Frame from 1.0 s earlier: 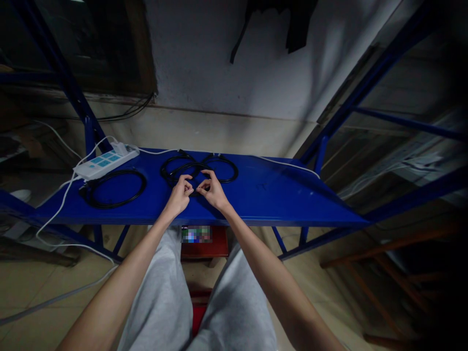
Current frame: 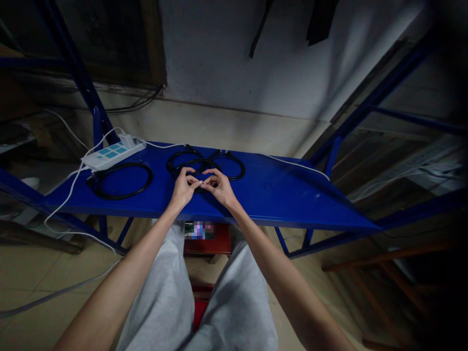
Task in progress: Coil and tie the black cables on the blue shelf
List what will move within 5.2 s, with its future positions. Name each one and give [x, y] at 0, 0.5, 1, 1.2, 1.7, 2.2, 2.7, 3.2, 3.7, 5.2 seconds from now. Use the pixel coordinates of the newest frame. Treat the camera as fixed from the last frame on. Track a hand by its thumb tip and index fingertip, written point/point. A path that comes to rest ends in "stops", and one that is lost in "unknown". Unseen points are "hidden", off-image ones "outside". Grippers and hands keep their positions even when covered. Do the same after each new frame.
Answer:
left hand: [201, 182]/[196, 172] [202, 182]/[198, 180] [204, 185]/[201, 177] [205, 190]/[203, 177] [202, 188]/[203, 178] [202, 186]/[202, 177] [202, 188]/[200, 175] [201, 186]/[201, 185] [198, 183]/[200, 185] [202, 184]/[203, 188]
right hand: [199, 185]/[203, 175] [200, 184]/[203, 176] [202, 183]/[203, 177] [202, 183]/[203, 178] [198, 183]/[204, 186] stops

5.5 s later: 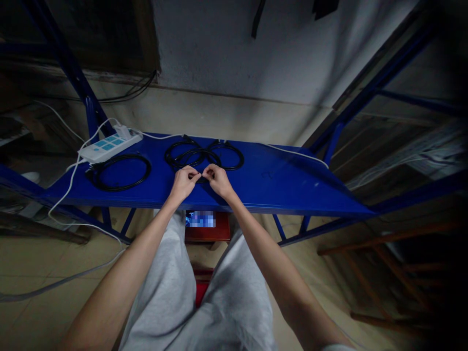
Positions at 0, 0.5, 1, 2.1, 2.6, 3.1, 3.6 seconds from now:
coiled black cable: [198, 169] [199, 169] [199, 169] [198, 168] [200, 165] [202, 171] [147, 152]
small black twist tie: [202, 175] [202, 175] [203, 176] [209, 168] [228, 166] [234, 170] [231, 176]
left hand: [200, 174]/[201, 177] [202, 175]/[203, 177] [204, 177]/[203, 178] [200, 173]/[201, 174] [195, 179]/[196, 172] [205, 187]/[199, 187] [160, 171]/[152, 176]
right hand: [204, 174]/[204, 175] [205, 174]/[204, 175] [202, 173]/[203, 174] [213, 164]/[211, 168] [232, 171]/[229, 165] [239, 175]/[234, 170] [235, 176]/[232, 177]

